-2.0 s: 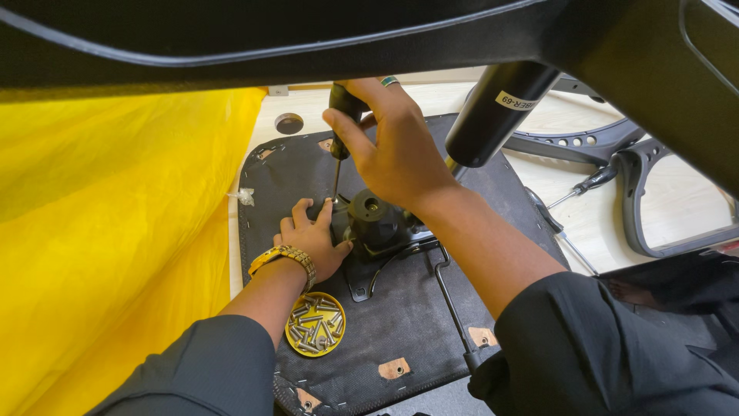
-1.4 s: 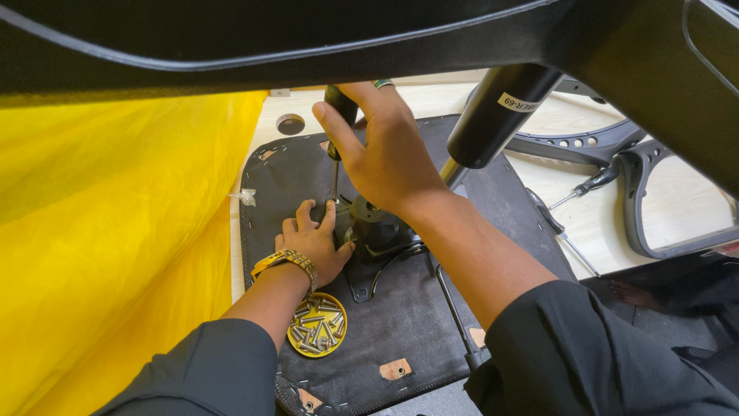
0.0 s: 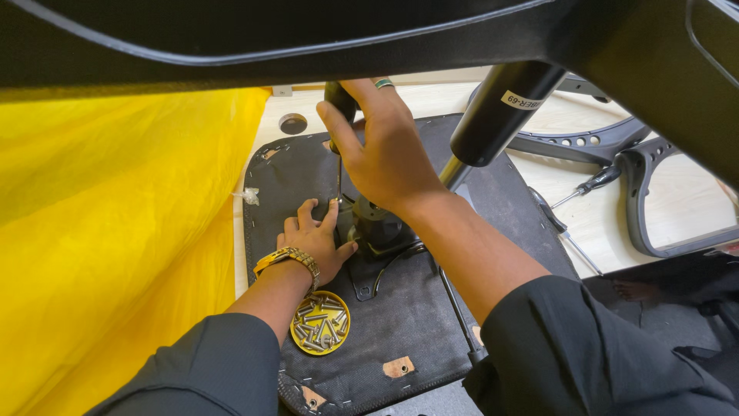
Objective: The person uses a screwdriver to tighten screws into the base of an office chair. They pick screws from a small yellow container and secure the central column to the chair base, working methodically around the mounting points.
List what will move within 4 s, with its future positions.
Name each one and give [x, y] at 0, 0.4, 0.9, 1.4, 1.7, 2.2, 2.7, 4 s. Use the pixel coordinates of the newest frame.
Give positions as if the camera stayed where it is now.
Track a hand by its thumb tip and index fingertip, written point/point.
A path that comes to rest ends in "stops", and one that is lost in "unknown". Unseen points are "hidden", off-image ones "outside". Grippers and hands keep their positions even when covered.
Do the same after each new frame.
black-handled screwdriver: [337, 146] [335, 144] [338, 143] [345, 142] [346, 143] [345, 144] [338, 146] [352, 151]
right hand: [325, 112]/[330, 82] [329, 110]/[325, 82] [339, 114]/[331, 88] [345, 98]/[343, 79] [339, 103]/[340, 82] [332, 109]/[343, 85] [323, 121]/[325, 85] [357, 127]/[341, 103]

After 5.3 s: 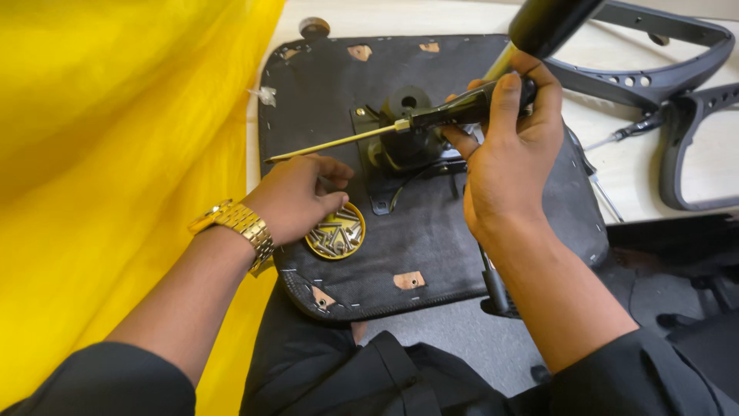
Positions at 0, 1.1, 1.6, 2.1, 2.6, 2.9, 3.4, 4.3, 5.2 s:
black-handled screwdriver: [418, 121] [442, 172] [469, 217] [499, 242] [488, 233] [485, 231] [485, 233] [437, 239] [438, 247]
left hand: [343, 199]/[347, 174] [343, 213]/[341, 207] [338, 199]/[338, 194] [361, 184]/[368, 176] [364, 179]/[367, 173] [368, 177]/[374, 170] [376, 191]/[380, 183] [352, 156]/[367, 150] [345, 166]/[347, 152]
right hand: [509, 76]/[511, 58] [511, 136]/[498, 137] [490, 138]/[479, 148] [451, 170]/[459, 182] [458, 164]/[463, 172] [455, 163]/[459, 170] [453, 164]/[457, 169] [391, 194]/[408, 200] [394, 184]/[408, 187]

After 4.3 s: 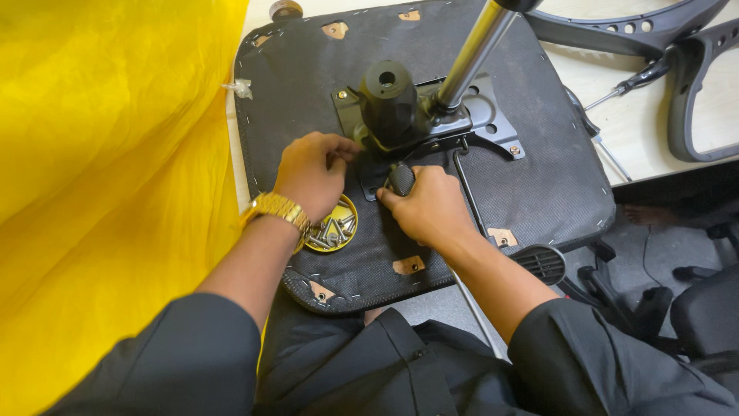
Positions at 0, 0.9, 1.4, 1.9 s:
left hand: [337, 158]/[353, 150] [332, 167]/[334, 152] [324, 158]/[340, 148] [364, 185]/[359, 160]
right hand: [381, 194]/[400, 199] [384, 182]/[399, 184] stops

